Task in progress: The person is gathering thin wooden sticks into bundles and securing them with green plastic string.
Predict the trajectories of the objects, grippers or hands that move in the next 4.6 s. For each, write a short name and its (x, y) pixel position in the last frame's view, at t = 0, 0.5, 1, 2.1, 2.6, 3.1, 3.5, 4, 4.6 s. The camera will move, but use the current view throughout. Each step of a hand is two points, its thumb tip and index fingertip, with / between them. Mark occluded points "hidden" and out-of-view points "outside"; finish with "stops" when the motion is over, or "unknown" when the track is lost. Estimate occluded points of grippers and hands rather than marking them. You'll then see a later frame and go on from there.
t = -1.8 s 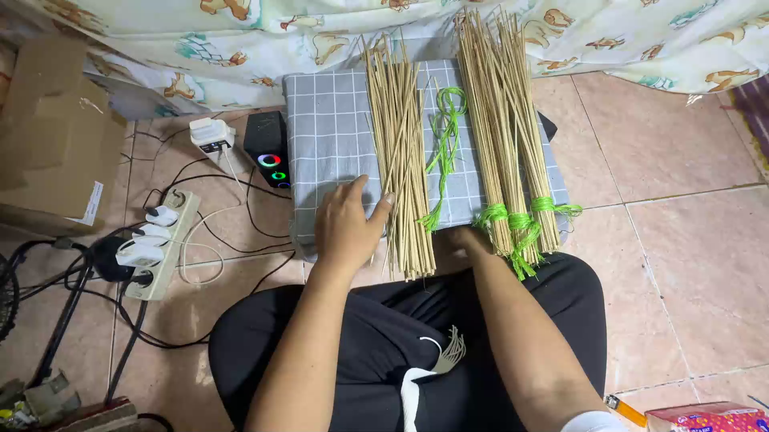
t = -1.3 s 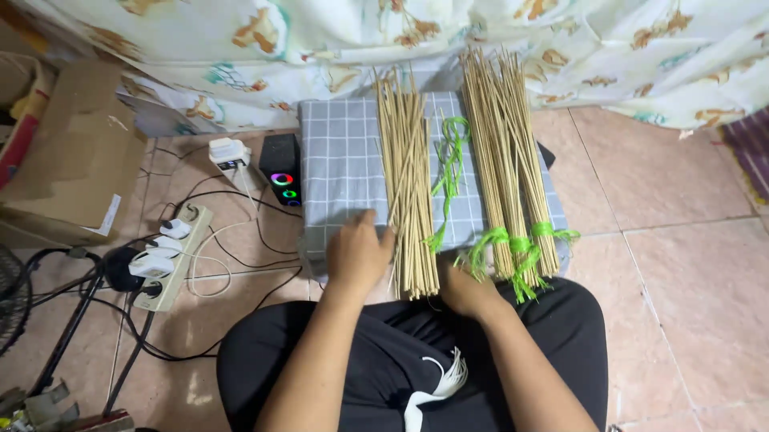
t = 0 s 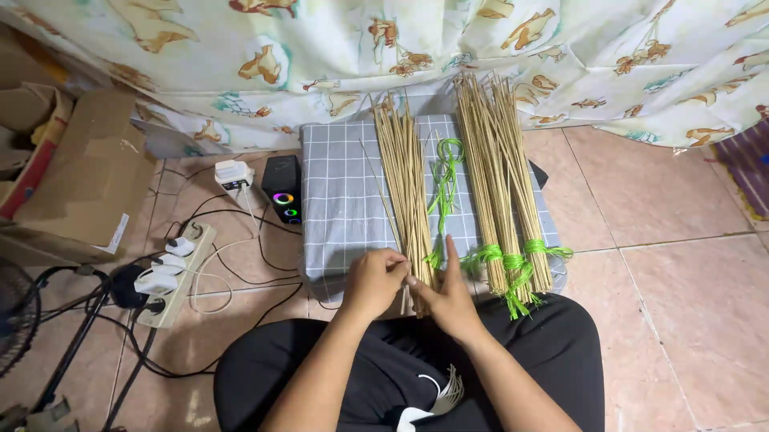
loose pile of thin wooden sticks: (407, 204) (396, 202) (406, 199) (399, 204) (383, 200) stops
bundle of thin wooden sticks: (482, 187) (482, 187) (482, 187) (482, 187) (482, 187) (479, 184) (502, 190) (381, 225) (284, 179)
green plastic string: (490, 253) (490, 253) (490, 253) (490, 253) (490, 253) (503, 261) (514, 268) (444, 304) (409, 282)
left hand: (405, 266)/(402, 262) (403, 259)/(399, 258) (404, 258)/(404, 253) (405, 255)/(394, 241) (406, 257)/(390, 239) (408, 258)/(391, 240) (408, 254)/(394, 238) (417, 252)/(441, 227) (379, 229)/(391, 230)
right hand: (413, 285)/(450, 234) (432, 279)/(460, 264) (413, 279)/(448, 236) (407, 278)/(424, 251) (499, 251)/(511, 239) (479, 264)/(498, 228) (523, 266)/(530, 233) (456, 293)/(434, 267) (407, 300)/(408, 270)

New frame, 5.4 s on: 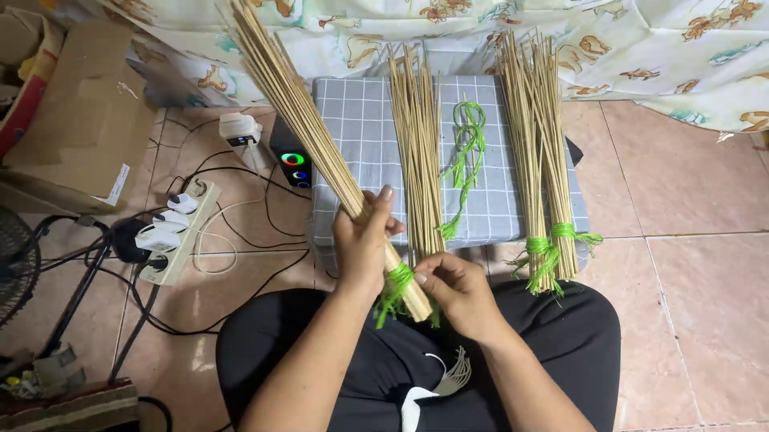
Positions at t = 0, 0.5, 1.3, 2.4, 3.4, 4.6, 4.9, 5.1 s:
bundle of thin wooden sticks: (332, 163) (326, 154) (365, 171) (321, 150) (265, 142) (207, 187) (203, 201) (198, 205)
green plastic string: (398, 281) (401, 272) (415, 288) (403, 280) (417, 271) (405, 250) (432, 228) (431, 239)
left hand: (383, 194)/(385, 193) (378, 188)/(388, 194) (392, 190)/(402, 211) (356, 181)/(380, 193) (356, 193)/(377, 194) (269, 182)/(291, 180) (265, 182)/(287, 181) (250, 185)/(273, 182)
right hand: (412, 283)/(409, 277) (415, 282)/(412, 277) (435, 279)/(428, 289) (530, 233)/(486, 196) (437, 271)/(443, 279) (472, 267)/(465, 265) (571, 228)/(558, 234) (617, 228)/(601, 232)

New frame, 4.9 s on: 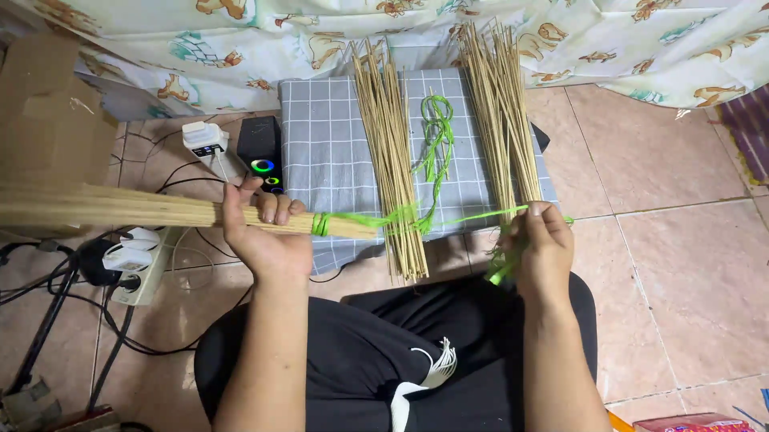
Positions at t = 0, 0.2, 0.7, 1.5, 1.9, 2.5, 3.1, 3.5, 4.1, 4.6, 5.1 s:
bundle of thin wooden sticks: (162, 210) (157, 215) (146, 214) (197, 197) (172, 204) (238, 155) (355, 182) (350, 151) (367, 148) hidden hidden
bundle of thin wooden sticks: (520, 144) (520, 144) (520, 144) (520, 144) (520, 144) (520, 144) (520, 144) (520, 144) (533, 146) (521, 142) (592, 191)
green plastic string: (402, 218) (403, 230) (440, 225) (387, 260) (472, 241) (718, 254) (607, 289) stops
green plastic string: (537, 216) (537, 216) (537, 216) (537, 216) (537, 216) (537, 216) (537, 216) (537, 216) (546, 214) (539, 212) (615, 316)
left hand: (226, 186)/(250, 182) (211, 190)/(236, 185) (201, 192)/(228, 192) (267, 195)/(294, 198) (227, 191)/(254, 187) (305, 180)/(314, 206) (368, 186)/(373, 204) (363, 164)/(335, 161) (371, 179)/(359, 172) (373, 180)/(359, 171) (434, 217)/(429, 200)
right hand: (540, 207)/(528, 214) (584, 204)/(569, 209) (678, 228)/(660, 235) (398, 281)/(393, 236) (505, 260)/(499, 253) (755, 279)/(748, 275) (561, 257)/(579, 227) (509, 268)/(532, 236) (536, 258)/(552, 236) (549, 222)/(564, 194) (627, 330)/(619, 293)

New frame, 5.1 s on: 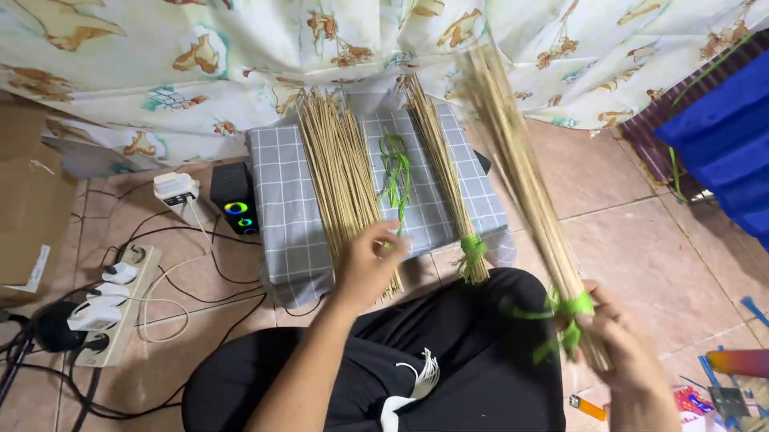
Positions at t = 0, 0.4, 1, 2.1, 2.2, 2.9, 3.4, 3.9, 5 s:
bundle of thin wooden sticks: (533, 204) (355, 181) (297, 183) (309, 194) (316, 199) (321, 207) (332, 204) (341, 197) (266, 184)
green plastic string: (571, 307) (420, 291) (380, 287) (377, 285) (383, 287) (391, 288) (407, 276) (417, 292) (389, 289)
left hand: (407, 241)/(400, 226) (413, 240)/(416, 217) (365, 218)/(365, 205) (367, 231)/(368, 219) (369, 230)/(371, 222) (368, 222)/(366, 221) (381, 217)/(379, 214) (389, 221)/(390, 213) (312, 205)/(334, 188)
right hand: (583, 318)/(571, 287) (458, 269)/(426, 270) (401, 282)/(396, 277) (399, 297)/(388, 292) (391, 299)/(393, 287) (410, 295)/(396, 263) (416, 261)/(408, 259) (463, 326)/(407, 282) (450, 241)/(450, 207)

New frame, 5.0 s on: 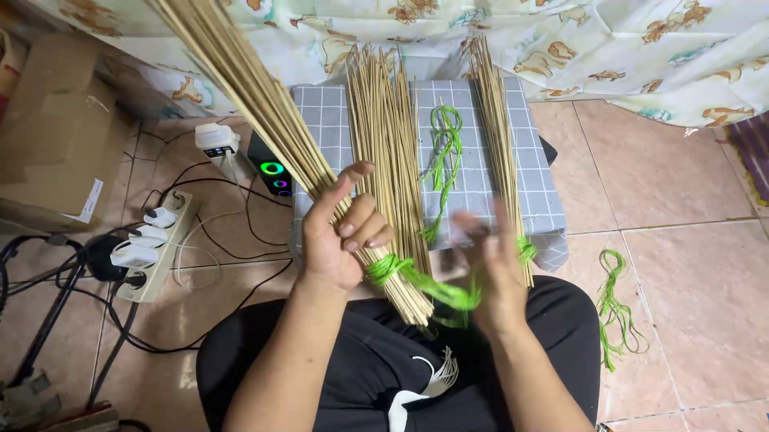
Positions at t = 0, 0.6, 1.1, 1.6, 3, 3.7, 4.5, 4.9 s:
bundle of thin wooden sticks: (298, 146) (229, 161) (194, 163) (212, 160) (257, 144) (259, 133) (269, 137) (342, 164)
green plastic string: (415, 278) (415, 255) (503, 259) (516, 265) (627, 341) stops
left hand: (342, 177)/(369, 160) (295, 175)/(298, 164) (280, 165)/(277, 157) (302, 174)/(299, 165) (341, 183)/(343, 175) (345, 179)/(347, 174) (352, 179)/(356, 174) (404, 205)/(404, 204)
right hand: (491, 238)/(497, 197) (498, 297)/(495, 306) outside/(767, 313) (543, 270)/(552, 245) (646, 326)/(673, 313) (527, 274)/(516, 262) (577, 276)/(577, 268) (499, 314)/(516, 280)

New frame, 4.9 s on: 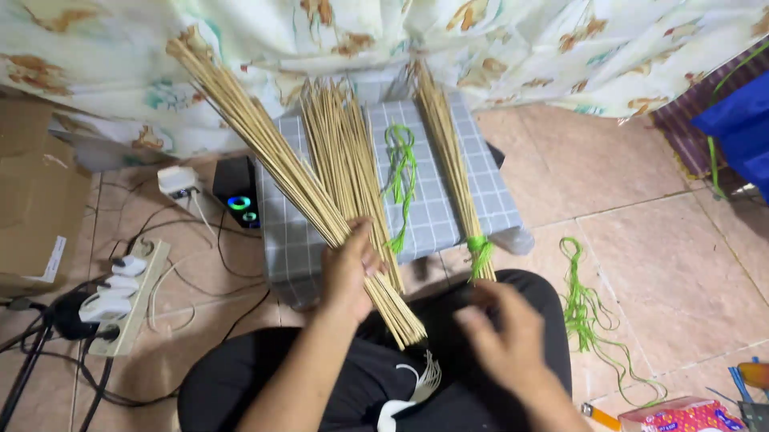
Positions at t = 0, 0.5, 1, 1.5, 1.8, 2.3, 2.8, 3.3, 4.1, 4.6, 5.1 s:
bundle of thin wooden sticks: (303, 192) (286, 192) (307, 182) (320, 204) (285, 176) (303, 184) (310, 184) hidden hidden hidden hidden
bundle of thin wooden sticks: (454, 173) (454, 173) (454, 173) (454, 173) (454, 173) (454, 173) (454, 173) (454, 173) (453, 171) (497, 177) (358, 182)
left hand: (366, 223)/(366, 222) (358, 226)/(364, 229) (371, 228)/(373, 227) (341, 222)/(341, 236) (306, 199)/(302, 210) (327, 203)/(299, 198) (338, 211)/(306, 192) (355, 203)/(316, 185) (357, 207)/(319, 185) (382, 227)/(365, 199) (438, 245)/(436, 232)
right hand: (467, 312)/(478, 278) (385, 308)/(386, 264) (378, 304)/(376, 262) (406, 286)/(416, 245) (415, 270)/(421, 243) (405, 279)/(411, 249) (405, 277)/(405, 259) (399, 283)/(396, 270) (462, 252)/(487, 223) (498, 294)/(518, 255) (454, 341)/(472, 283)

